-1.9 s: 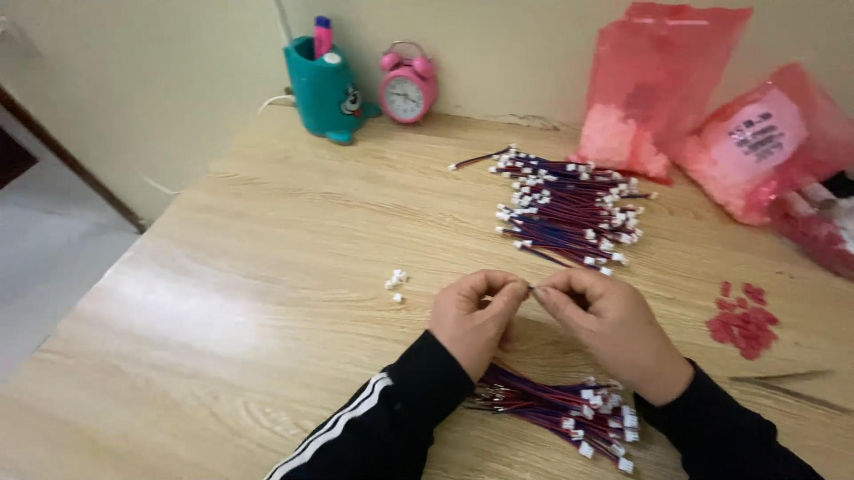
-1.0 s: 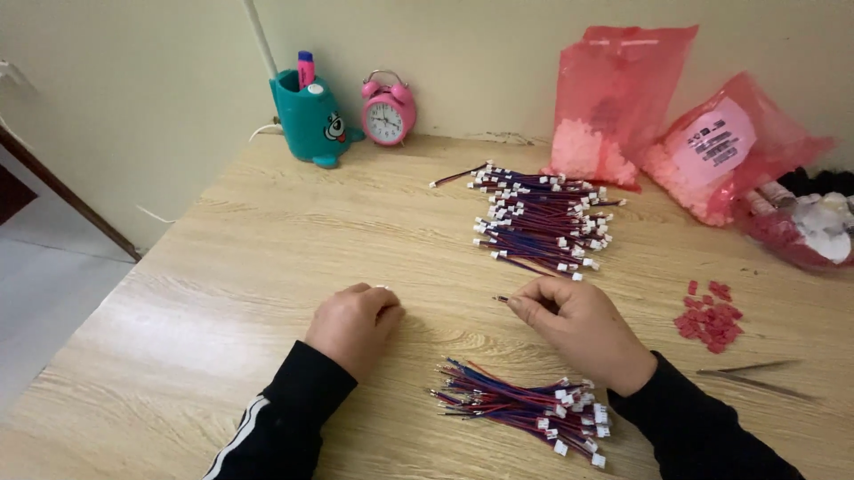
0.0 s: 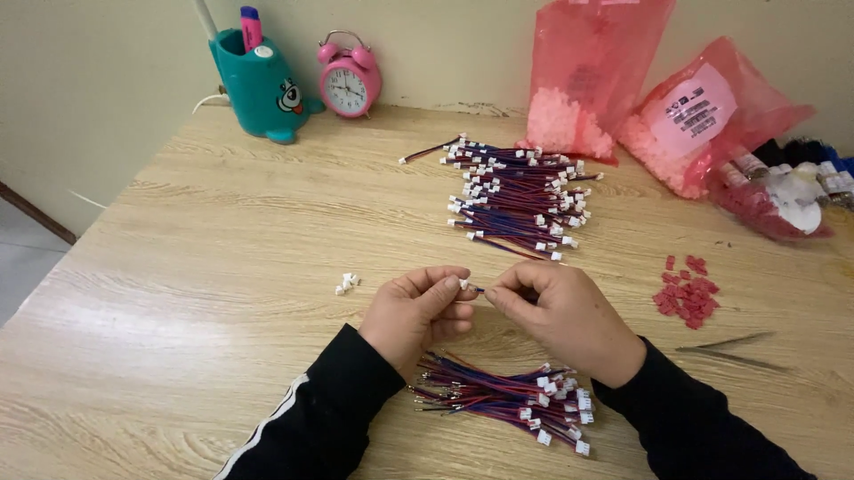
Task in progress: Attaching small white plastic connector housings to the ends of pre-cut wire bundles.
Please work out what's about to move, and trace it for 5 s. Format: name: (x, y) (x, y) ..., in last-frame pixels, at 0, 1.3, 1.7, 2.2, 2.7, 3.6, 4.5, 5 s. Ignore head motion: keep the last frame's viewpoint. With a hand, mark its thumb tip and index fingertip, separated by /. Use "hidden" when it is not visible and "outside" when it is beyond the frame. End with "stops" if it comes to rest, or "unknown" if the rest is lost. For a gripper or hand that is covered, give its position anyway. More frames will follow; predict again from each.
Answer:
small white connector housing: (464, 284) (470, 288) (472, 291) (474, 293) (481, 297) (465, 283) (471, 290) (474, 297)
left hand: (456, 281)/(465, 276) (461, 286)/(469, 281) (464, 290)/(469, 283) (466, 289)/(470, 285) (471, 293)/(477, 289) (457, 277)/(465, 279) (465, 286)/(465, 276) (468, 292)/(469, 279)

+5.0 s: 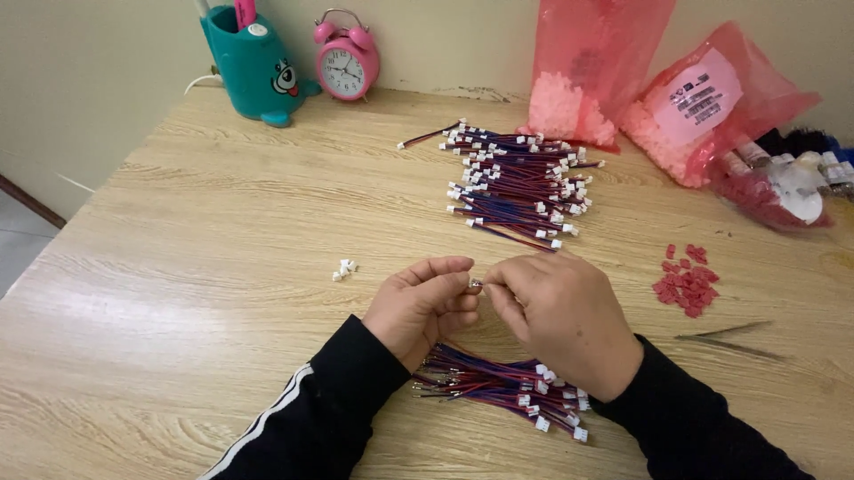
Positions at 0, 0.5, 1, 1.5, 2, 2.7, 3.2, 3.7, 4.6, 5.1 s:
short red, blue and black wire bundle: (484, 284) (481, 283) (504, 284) (489, 283) (486, 287) (488, 281) (501, 252) stops
small white connector housing: (474, 283) (472, 281) (471, 278) (477, 282) (479, 285) (479, 280) (453, 248) stops
short red, blue and black wire bundle: hidden hidden hidden hidden hidden hidden hidden (515, 351) (518, 320) (506, 286)
left hand: (467, 278)/(468, 266) (464, 275)/(467, 264) (463, 275)/(464, 262) (470, 281)/(471, 263) (475, 284)/(475, 265) (471, 279)/(475, 274) (460, 256)/(459, 220) (509, 305)/(515, 315) (517, 325)/(521, 322) (466, 288)/(469, 289)
right hand: (489, 288)/(494, 290) (500, 277)/(496, 290) (480, 290)/(492, 275) (495, 284)/(490, 297) (493, 287)/(491, 304) (490, 281)/(490, 291) (523, 360)/(530, 343) (535, 349)/(547, 352) (520, 325)/(530, 320) (555, 283)/(567, 290)

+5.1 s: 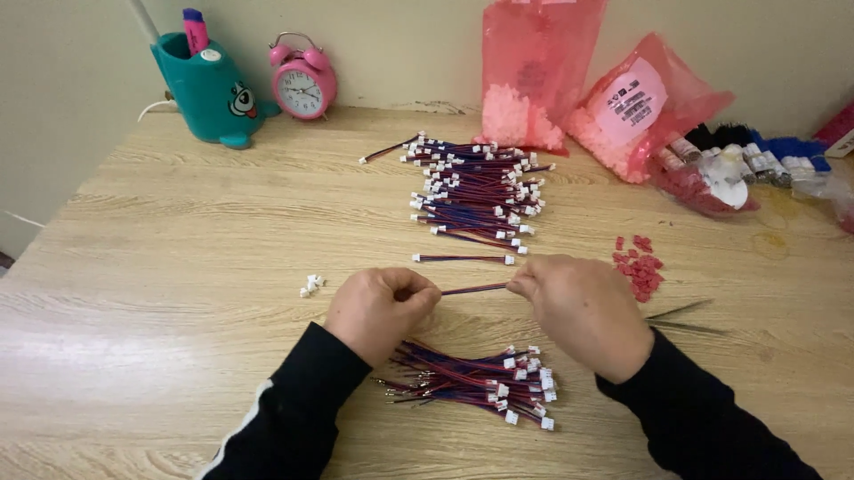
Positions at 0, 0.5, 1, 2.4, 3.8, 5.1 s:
short red, blue and black wire bundle: (470, 289) (462, 295) (456, 282) stops
left hand: (431, 294)/(435, 296) (433, 297)/(435, 296) (431, 287)/(434, 281) (441, 283)/(444, 280) (443, 279)/(445, 282) (436, 280)/(442, 286)
right hand: (514, 283)/(527, 289) (488, 288)/(485, 266) (471, 286)/(468, 297) (455, 275)/(447, 280) (469, 275)/(460, 282) (464, 278)/(458, 289)

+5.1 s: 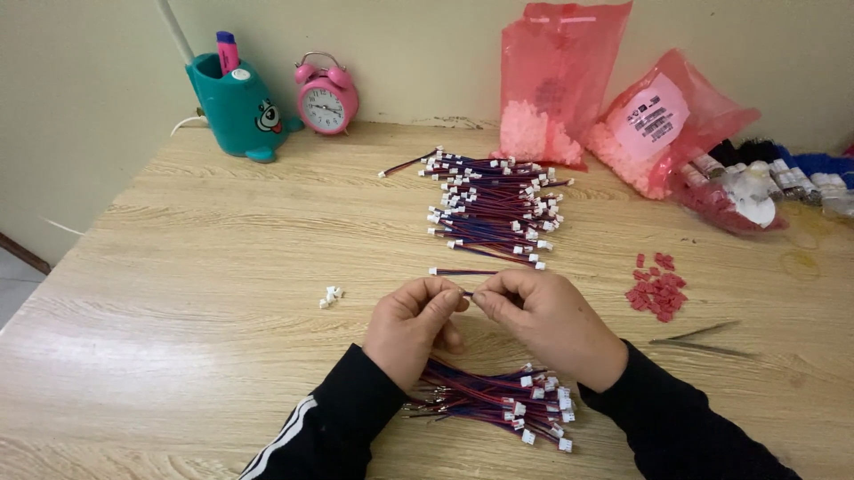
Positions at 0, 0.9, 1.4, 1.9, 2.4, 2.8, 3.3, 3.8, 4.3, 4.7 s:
left hand: (454, 294)/(460, 300) (457, 300)/(468, 289) (461, 295)/(465, 297) (382, 276)/(380, 258) (344, 291)/(342, 295) (433, 303)/(426, 305) (447, 305)/(447, 291) (446, 308)/(448, 294) (451, 311)/(453, 299) (450, 312)/(454, 299)
right hand: (482, 292)/(476, 303) (481, 295)/(484, 308) (478, 302)/(472, 308) (485, 301)/(489, 310) (484, 302)/(487, 313) (480, 301)/(487, 320) (479, 302)/(476, 315) stops

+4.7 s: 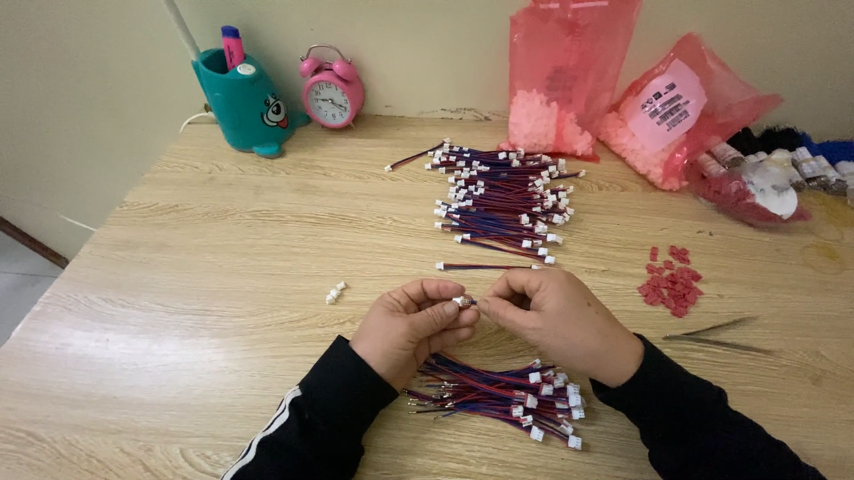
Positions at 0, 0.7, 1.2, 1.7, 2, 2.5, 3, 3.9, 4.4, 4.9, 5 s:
short red, blue and black wire bundle: (476, 303) (477, 303) (475, 302) (471, 298) (473, 300) (477, 301) (486, 280) stops
small white connector housing: (459, 301) (462, 303) (464, 303) (462, 296) (467, 301) (469, 301) (463, 277) (457, 272) stops
short red, blue and black wire bundle: hidden hidden hidden hidden hidden hidden hidden hidden (497, 358) (486, 319) (487, 321)
left hand: (458, 307)/(462, 293) (460, 307)/(464, 295) (462, 306)/(467, 294) (455, 298)/(460, 286) (462, 301)/(462, 285) (465, 302)/(465, 288) (448, 285)/(451, 272) (498, 369)/(494, 347) (504, 376)/(499, 339) (472, 321)/(477, 328) (475, 321)/(478, 329)
right hand: (485, 303)/(482, 310) (484, 301)/(483, 313) (482, 302)/(480, 317) (480, 301)/(475, 304) (480, 298)/(475, 305) (479, 299)/(476, 311) (492, 285)/(482, 286) (528, 385)/(540, 370) (531, 355)/(541, 362) (527, 305)/(508, 299) (521, 306)/(507, 301)

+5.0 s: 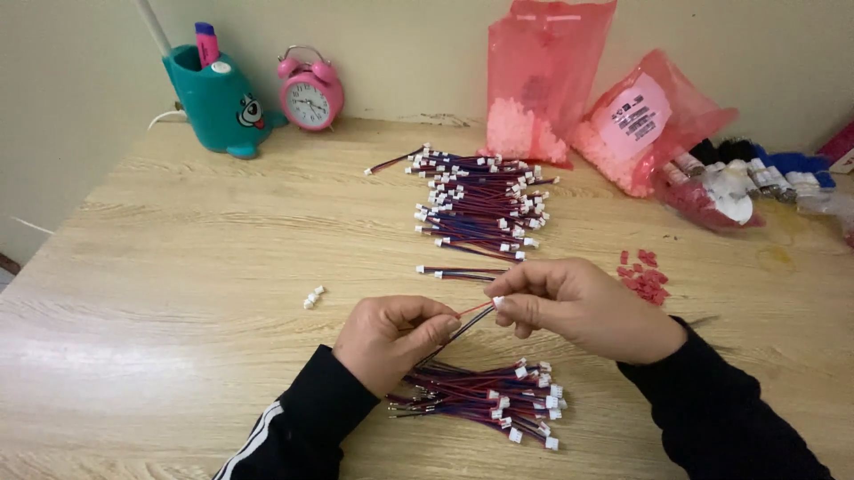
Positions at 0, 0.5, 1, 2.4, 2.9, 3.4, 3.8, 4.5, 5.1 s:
short red, blue and black wire bundle: (467, 321) (468, 309) (466, 315) (454, 301) stops
left hand: (456, 322)/(458, 330) (463, 311)/(461, 295) (464, 320)/(465, 328) (440, 302)/(439, 298) (442, 296)/(443, 300) (435, 291)/(440, 303) (438, 302)/(440, 307) (438, 295)/(445, 296) (440, 296)/(442, 300)
right hand: (500, 306)/(486, 301) (491, 302)/(478, 297) (472, 321)/(477, 325) (472, 298)/(469, 315) (473, 294)/(469, 311) (470, 299)/(476, 311) (471, 295)/(474, 311) (460, 296)/(456, 298) (462, 297)/(458, 304)

